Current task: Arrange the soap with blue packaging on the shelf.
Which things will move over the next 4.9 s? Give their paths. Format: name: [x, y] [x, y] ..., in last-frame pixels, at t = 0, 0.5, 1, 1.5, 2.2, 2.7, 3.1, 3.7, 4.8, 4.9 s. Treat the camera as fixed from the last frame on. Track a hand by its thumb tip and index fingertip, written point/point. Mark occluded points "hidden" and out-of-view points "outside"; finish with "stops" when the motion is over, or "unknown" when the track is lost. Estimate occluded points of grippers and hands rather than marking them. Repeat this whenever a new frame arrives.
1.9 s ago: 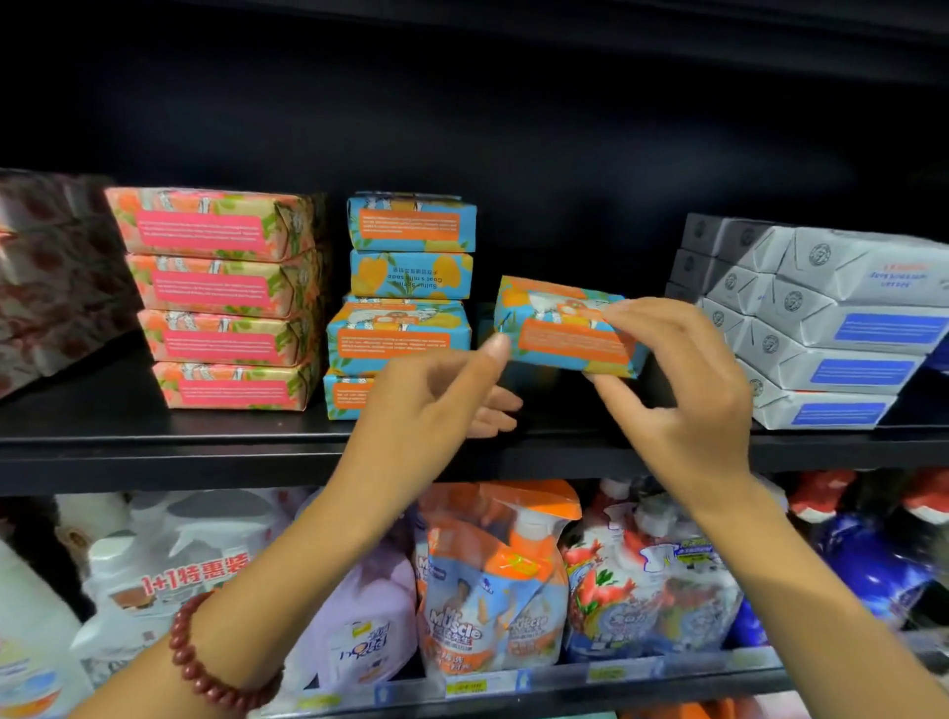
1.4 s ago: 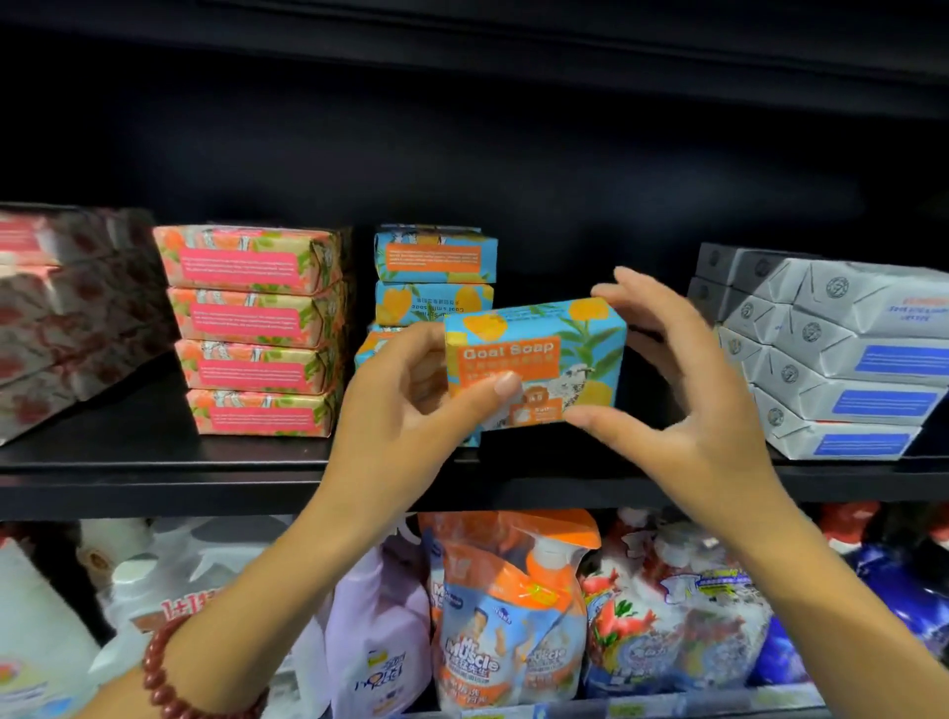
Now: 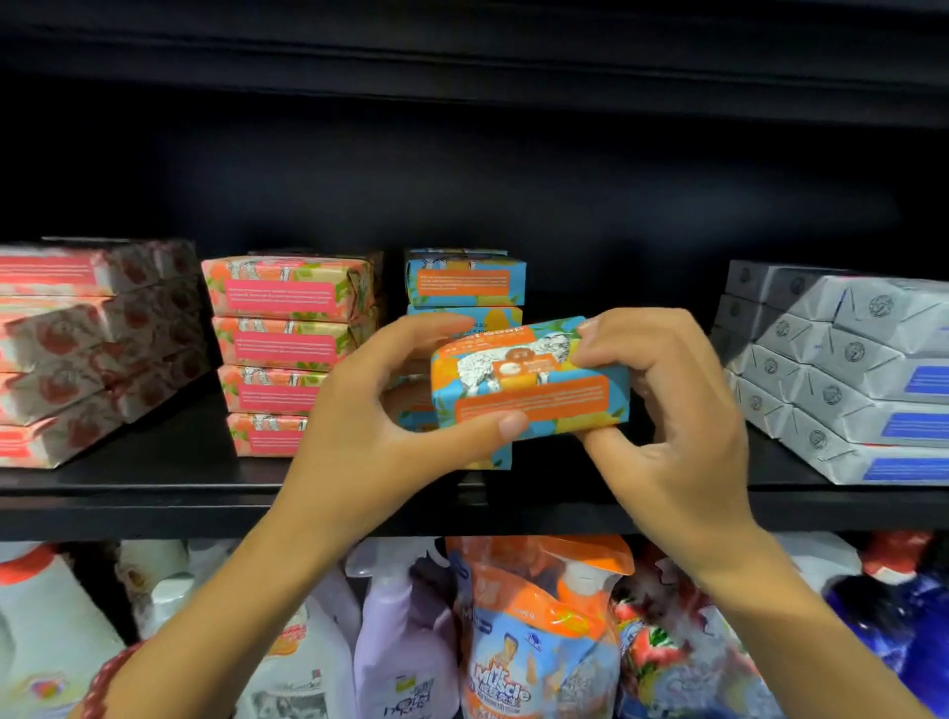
blue and orange soap bar: [529, 381] [484, 354] [476, 344] stops
blue and orange soap bar: hidden [576, 374] [576, 374] [573, 378] [605, 418] [662, 399] [659, 414] [650, 439] [644, 455] [641, 442]
left hand: [519, 425]/[484, 321] [497, 375]/[447, 311] [456, 350]/[434, 321] [605, 498]/[578, 469] [611, 515]/[586, 491] [628, 459]/[548, 380] [622, 450]/[603, 376] [637, 495]/[610, 365] [571, 497]/[547, 418] [526, 495]/[507, 451]
right hand: [567, 394]/[575, 353] [564, 494]/[564, 450] [573, 515]/[558, 478] [594, 398]/[589, 360] [613, 431]/[610, 389] [641, 446]/[674, 350] [657, 477]/[686, 330] [641, 507]/[669, 345] [657, 496]/[648, 407] [647, 474]/[643, 402]

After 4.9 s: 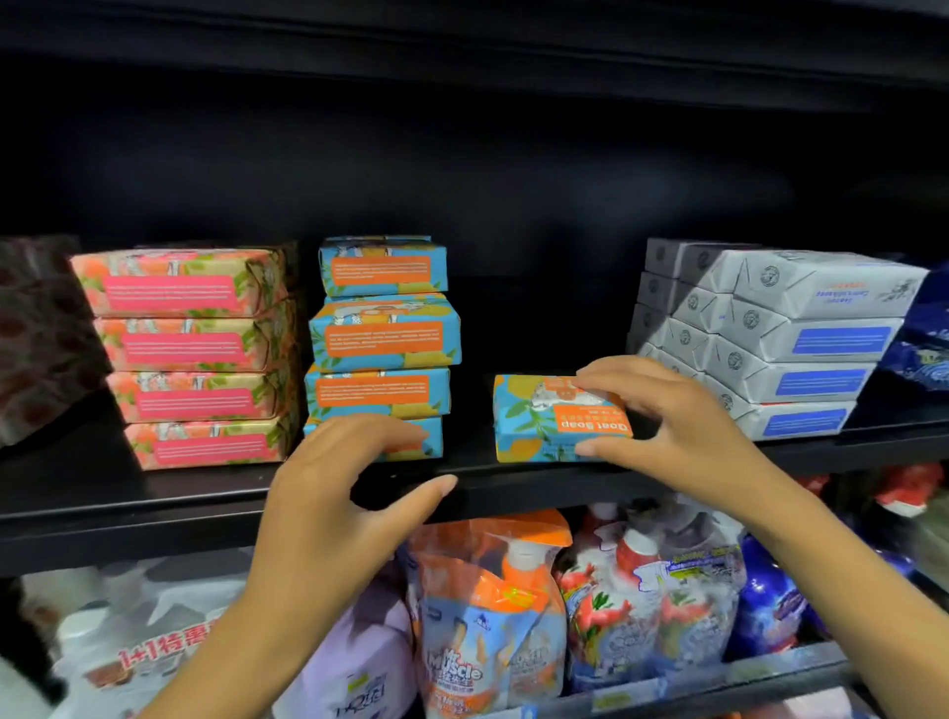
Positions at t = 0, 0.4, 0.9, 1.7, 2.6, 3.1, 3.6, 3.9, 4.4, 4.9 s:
blue and orange soap bar: [385, 334] [385, 334] [385, 334] [408, 337] [557, 346] [507, 336] [498, 346] [501, 349] stops
blue and orange soap bar: [560, 418] [512, 385] stops
blue and orange soap bar: [378, 393] [378, 393] [378, 393] [378, 393] [396, 386] [405, 397] [404, 396] [503, 332] [547, 317] [524, 310]
left hand: [452, 481]/[432, 438] [430, 501]/[423, 488] [424, 504]/[409, 482] [377, 428]/[352, 408] [424, 415]/[402, 364] [448, 446]/[389, 346] [453, 455]/[392, 350] [546, 363]/[492, 283] [573, 330]/[529, 278] [514, 297]/[506, 276]
right hand: [570, 449]/[564, 379] [513, 395]/[509, 353] [474, 303]/[473, 263] [397, 361]/[414, 311] [545, 377]/[566, 319] [500, 358]/[514, 300] [500, 362]/[507, 302] [558, 441]/[547, 382] [552, 497]/[544, 425] [553, 494]/[544, 424]

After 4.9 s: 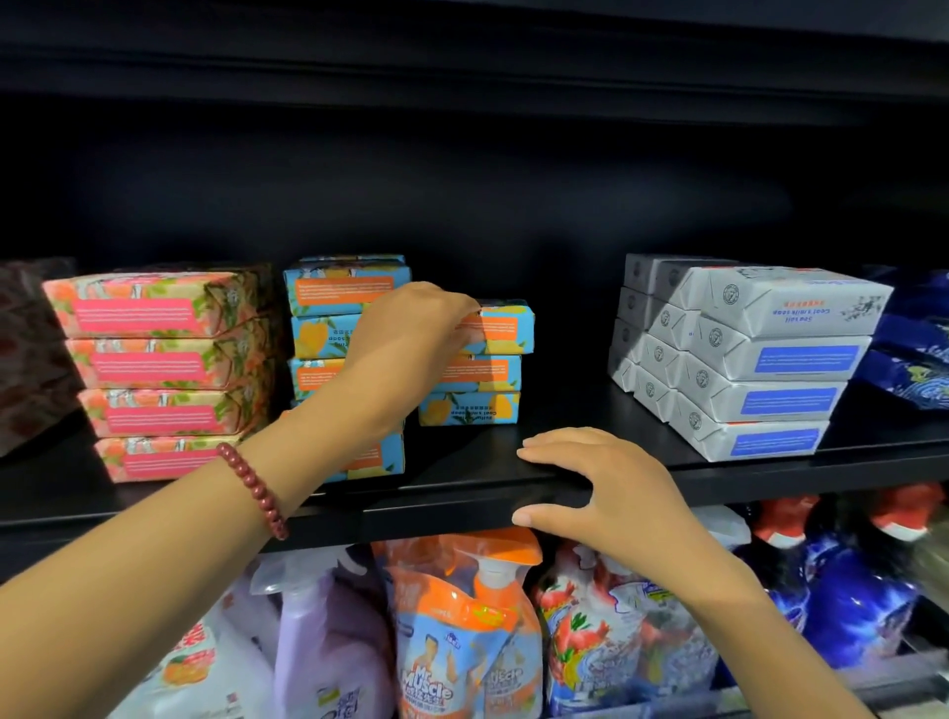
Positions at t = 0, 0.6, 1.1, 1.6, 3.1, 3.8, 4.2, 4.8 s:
blue and orange soap bar: [489, 328] [459, 326] stops
blue and orange soap bar: [371, 458] [371, 458] [356, 445] [440, 434] [462, 444] [471, 436] [470, 427] [486, 422]
blue and orange soap bar: [347, 288] [347, 288] [347, 288] [347, 288] [480, 287] [472, 286] stops
left hand: [478, 316]/[473, 294] [317, 408]/[301, 387] [280, 505]/[256, 494] [293, 423]/[272, 371] [459, 453]/[433, 413] [458, 474]/[442, 419] [475, 469]/[468, 403] [485, 417]/[491, 383]
right hand: [508, 513]/[507, 442] [469, 498]/[475, 422] [326, 474]/[344, 401] [398, 486]/[420, 387] [475, 291]/[495, 251] [511, 304]/[531, 263] [551, 485]/[549, 465] [551, 494]/[548, 466]

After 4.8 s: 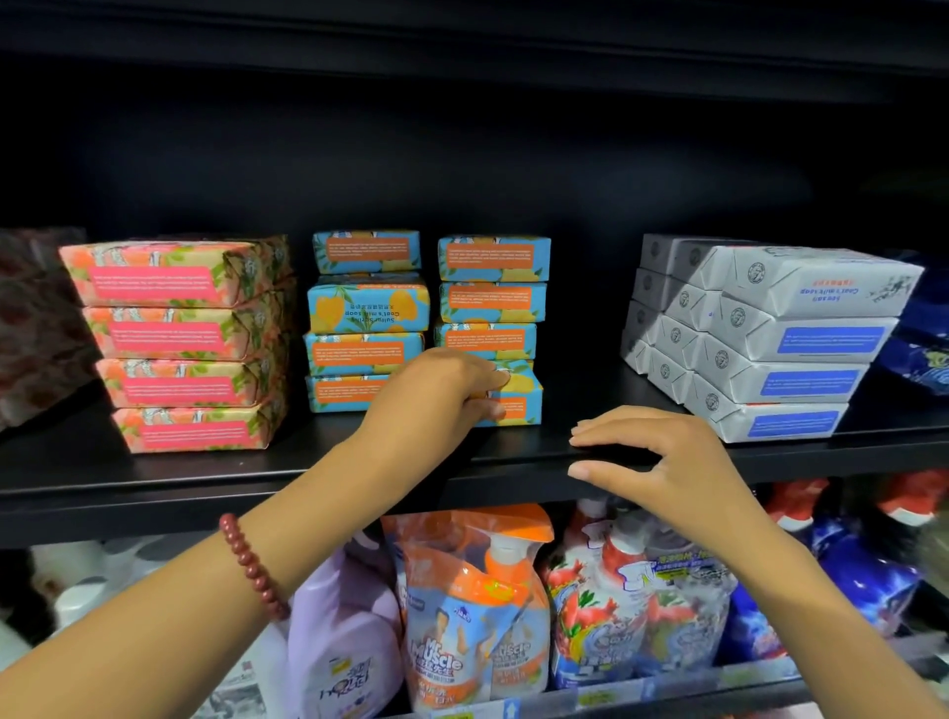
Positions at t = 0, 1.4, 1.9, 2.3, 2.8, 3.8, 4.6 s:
blue and orange soap bar: [501, 400] [478, 401] stops
blue and orange soap bar: [368, 305] [358, 306] [368, 296] [509, 352] [545, 360] [480, 351] [488, 362]
blue and orange soap bar: [363, 351] [363, 351] [363, 351] [384, 343] [393, 350] [389, 359] [512, 320]
left hand: [502, 395]/[507, 361] [381, 467]/[362, 437] [380, 469]/[362, 432] [415, 362]/[391, 292] [435, 374]/[384, 319] [439, 397]/[383, 322] [568, 336]/[506, 297]
right hand: [569, 471]/[565, 444] [341, 338]/[371, 290] [344, 335]/[372, 255] [477, 406]/[501, 312] [521, 413]/[539, 324] [463, 385]/[470, 318] [546, 481]/[543, 432]

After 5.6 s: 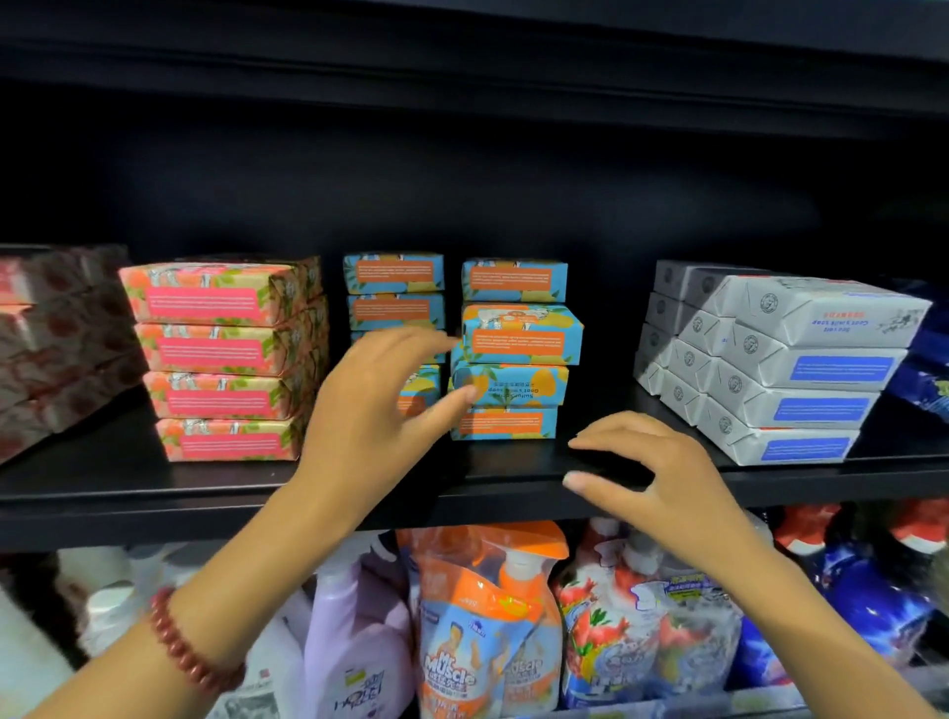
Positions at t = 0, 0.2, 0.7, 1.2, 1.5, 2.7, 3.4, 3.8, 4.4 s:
blue and orange soap bar: [415, 391] [415, 391] [355, 401] [351, 416] [397, 423] [648, 371] [515, 294] [523, 292] [517, 285]
blue and orange soap bar: [394, 271] [394, 271] [394, 271] [394, 271] [394, 271] [407, 278] [392, 346] [464, 420] [534, 448]
left hand: [470, 390]/[450, 352] [405, 479]/[381, 469] [329, 518]/[312, 487] [323, 512]/[302, 487] [320, 507]/[310, 478] [404, 300]/[394, 256] [401, 369]/[364, 325] [473, 437]/[442, 384] [530, 486]/[524, 434]
right hand: [562, 479]/[562, 444] [489, 436]/[487, 413] [376, 407]/[372, 392] [318, 442]/[359, 395] [359, 457]/[388, 373] [615, 392]/[627, 304] [483, 310]/[481, 284] [511, 298]/[517, 250] [594, 502]/[576, 437]

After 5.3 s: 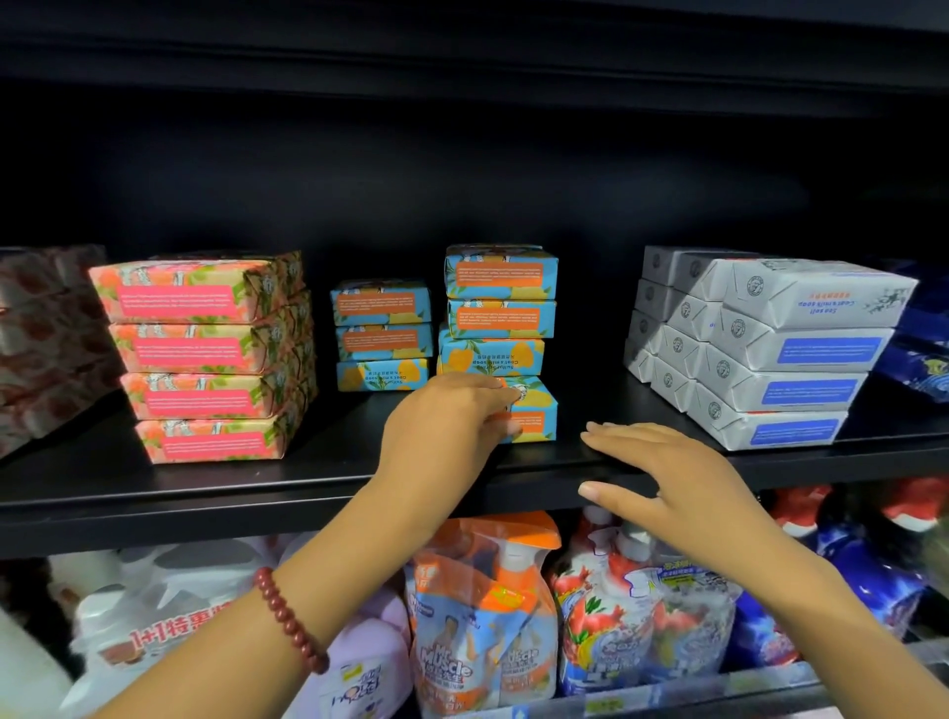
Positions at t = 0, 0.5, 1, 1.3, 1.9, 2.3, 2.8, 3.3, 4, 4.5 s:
blue and orange soap bar: [381, 302] [381, 302] [364, 301] [357, 306] [455, 314] [584, 327] [580, 326] [503, 358] [508, 380] [508, 380]
blue and orange soap bar: [384, 341] [384, 341] [384, 341] [384, 341] [384, 341] [399, 337] [400, 335] [368, 309] [459, 309] [520, 339]
left hand: [519, 413]/[522, 375] [399, 495]/[376, 466] [398, 501]/[377, 455] [397, 501]/[372, 464] [408, 439]/[387, 399] [410, 368]/[390, 326] [390, 348]/[379, 315] [372, 332]/[344, 297] [453, 345]/[431, 284] [518, 359]/[513, 309]
right hand: [576, 488]/[564, 422] [429, 354]/[431, 310] [388, 321]/[388, 313] [397, 318]/[385, 310] [473, 356]/[480, 292] [593, 371]/[603, 312] [587, 364]/[600, 303] [515, 387]/[506, 339] [550, 404]/[570, 340] [567, 491]/[565, 441]

